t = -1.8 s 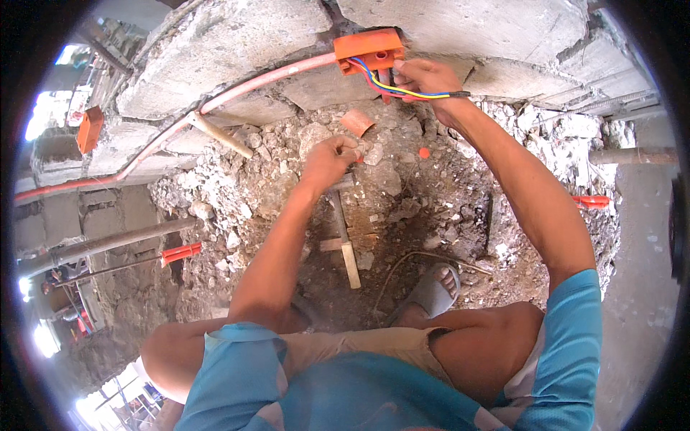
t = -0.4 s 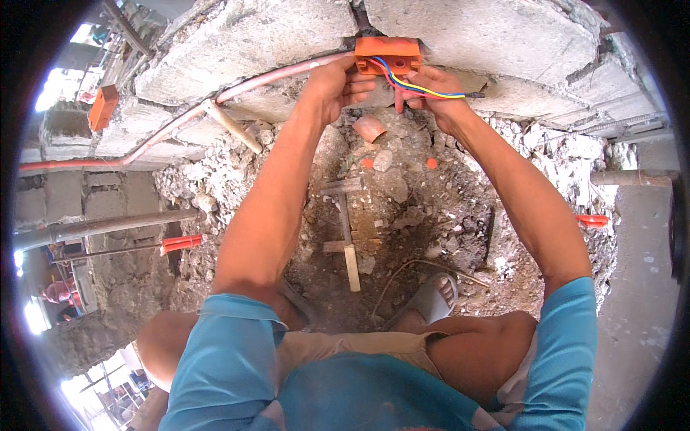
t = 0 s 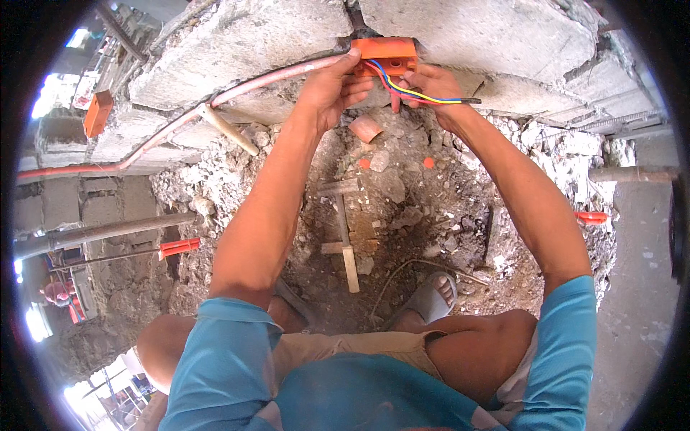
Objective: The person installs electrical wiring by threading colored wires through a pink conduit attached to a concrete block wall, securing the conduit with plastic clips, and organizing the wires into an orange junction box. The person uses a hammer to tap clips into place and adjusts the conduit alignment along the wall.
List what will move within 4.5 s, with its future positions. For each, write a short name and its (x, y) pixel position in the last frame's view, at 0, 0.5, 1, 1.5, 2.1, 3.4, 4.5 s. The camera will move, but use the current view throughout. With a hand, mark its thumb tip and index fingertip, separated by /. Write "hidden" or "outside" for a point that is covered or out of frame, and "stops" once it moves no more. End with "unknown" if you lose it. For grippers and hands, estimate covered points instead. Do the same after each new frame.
left hand: (355, 50)/(367, 66) (355, 50)/(364, 61) (350, 67)/(364, 68) (357, 67)/(368, 62) (353, 64)/(374, 64) (344, 70)/(355, 72) (333, 61)/(355, 64)
right hand: (404, 74)/(396, 81) (404, 72)/(402, 84) (405, 72)/(402, 83) (410, 70)/(403, 78) (415, 71)/(411, 75) (409, 71)/(402, 76) (412, 70)/(404, 79)

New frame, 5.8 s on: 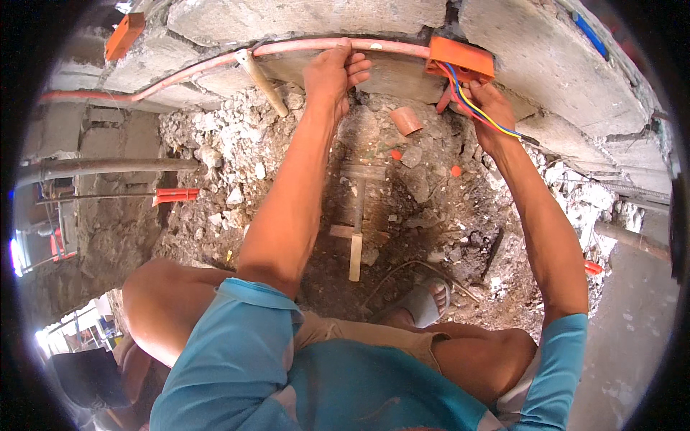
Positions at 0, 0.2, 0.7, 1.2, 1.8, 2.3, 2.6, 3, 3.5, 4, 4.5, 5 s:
orange junction box with wires: (460, 59) (461, 54) (463, 55) (463, 56) (467, 58) (469, 57) (468, 61) (479, 70) (453, 50) (450, 52) (459, 59) (456, 57)
long pink conduit: (259, 51) (261, 45) (263, 44) (261, 46) (261, 46) (261, 46) (261, 46) (274, 47) (270, 51) (264, 50) (269, 47) (274, 47)
left hand: (350, 41)/(361, 50) (341, 36)/(357, 48) (339, 38)/(358, 45) (344, 42)/(358, 47) (351, 42)/(357, 55) (192, 117)/(199, 123) (151, 98)/(159, 100) (166, 77)/(169, 77) (166, 88)/(162, 91) (163, 80)/(167, 80) (166, 75)/(172, 76) (167, 76)/(172, 76)
right hand: (473, 81)/(465, 85) (474, 77)/(463, 80) (476, 79)/(467, 81) (475, 80)/(466, 77) (482, 79)/(476, 77) (483, 79)/(479, 79) (490, 84)/(484, 85) (505, 94)/(496, 93) (483, 82)/(477, 83) (480, 84)/(474, 84) (489, 87)/(481, 85) (486, 89)/(472, 94)

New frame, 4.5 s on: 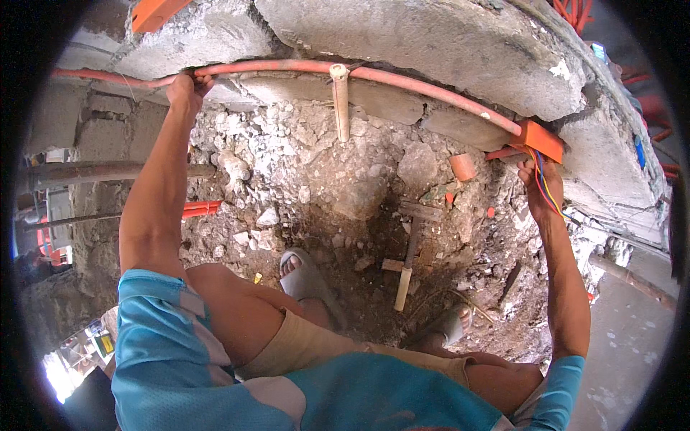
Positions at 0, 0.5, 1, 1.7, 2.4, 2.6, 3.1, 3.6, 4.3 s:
long pink conduit: (357, 72) (360, 72) (358, 72) (298, 66) (308, 61) (298, 62) (314, 58) (314, 61) (293, 68)
cream plastic pipe tool: (342, 103) (342, 103) (342, 103) (294, 175) (316, 223) stops
right hand: (542, 156)/(533, 151) (541, 160)/(526, 159) (419, 189)/(428, 178) (305, 186)/(319, 176) (415, 77)/(401, 86) (417, 80)/(401, 90) (418, 75)/(408, 92) (413, 77)/(398, 94) (323, 138)/(331, 145)

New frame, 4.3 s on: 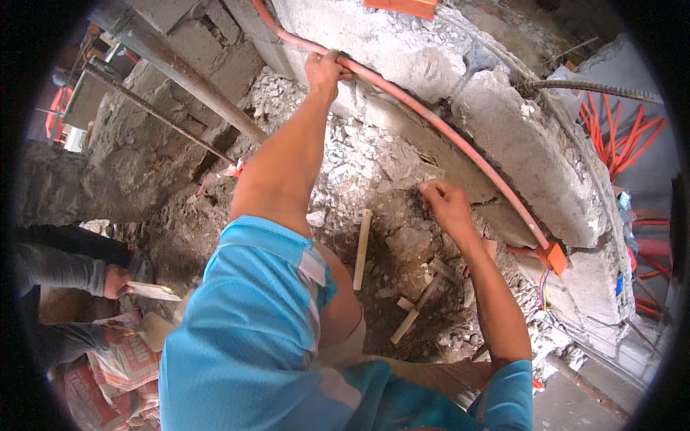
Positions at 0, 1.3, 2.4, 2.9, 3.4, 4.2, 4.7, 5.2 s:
long pink conduit: (433, 120) (452, 135) (446, 127) (460, 135) (461, 134) (424, 104) (443, 126) (462, 141)
left hand: (336, 51)/(333, 52) (319, 46)/(324, 52) (323, 52)/(322, 51) (358, 65)/(358, 69) (363, 65)/(349, 66) (345, 77)/(341, 68) (366, 70)/(365, 74) (373, 72)/(374, 78)
right hand: (424, 186)/(422, 192) (531, 231)/(519, 226) (529, 207)/(518, 205) (529, 206)/(517, 206) (527, 209)/(514, 208) (517, 232)/(502, 230) (488, 178)/(459, 182) (474, 154)/(443, 167)

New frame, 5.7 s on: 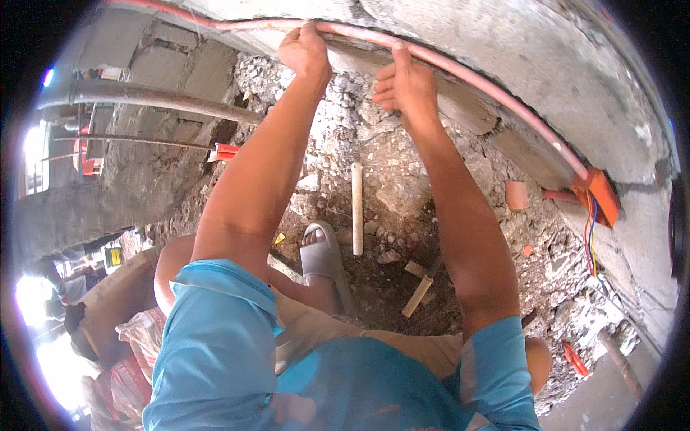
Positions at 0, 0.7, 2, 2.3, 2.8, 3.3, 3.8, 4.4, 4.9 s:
long pink conduit: (423, 53) (413, 46) (399, 43) (401, 44) (395, 41) (397, 42) (393, 39) stops
cream plastic pipe tool: (357, 209) (357, 209) (372, 104) (398, 109) (361, 80) (344, 74) stops
left hand: (310, 21)/(315, 25) (323, 22)/(323, 38) (314, 19)/(327, 39) (316, 21)/(327, 41) (316, 19)/(331, 43) (319, 21)/(336, 43) (321, 19)/(334, 33) (330, 27)/(337, 28) (326, 20)/(320, 24)
right hand: (393, 48)/(379, 79) (349, 190)/(371, 189) (367, 104)/(376, 84) (395, 109)/(404, 92) (357, 75)/(363, 55) (340, 61)/(346, 47) (336, 59)/(337, 48) (336, 62)/(338, 51) (347, 61)/(354, 52)

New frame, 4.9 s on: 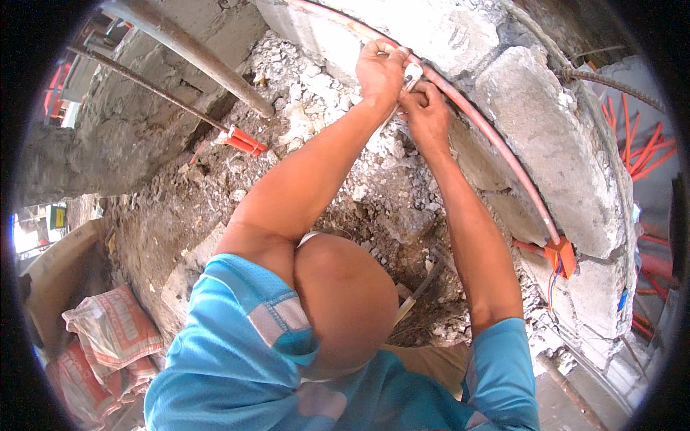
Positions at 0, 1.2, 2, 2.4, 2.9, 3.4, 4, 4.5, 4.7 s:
long pink conduit: (456, 98) (449, 90) (454, 98) (476, 117) (454, 96) (452, 93) (457, 97) stops
hammer with pale handle: (419, 291) (419, 291) (419, 291) (419, 291) (418, 292) (429, 298) (438, 186) (434, 136) (416, 163)
left hand: (407, 50)/(400, 51) (406, 92)/(407, 54) (407, 93)/(411, 79) (395, 85)/(402, 65) (400, 87)/(408, 64) (407, 90)/(412, 65) (405, 90)/(409, 65) stops
right hand: (402, 93)/(409, 86) (403, 93)/(412, 87) (413, 118)/(423, 102) (418, 279)/(423, 276) (398, 305)/(414, 307) (414, 310)/(419, 310) (429, 214)/(441, 210) (434, 165)/(458, 164) (424, 174)/(450, 169)

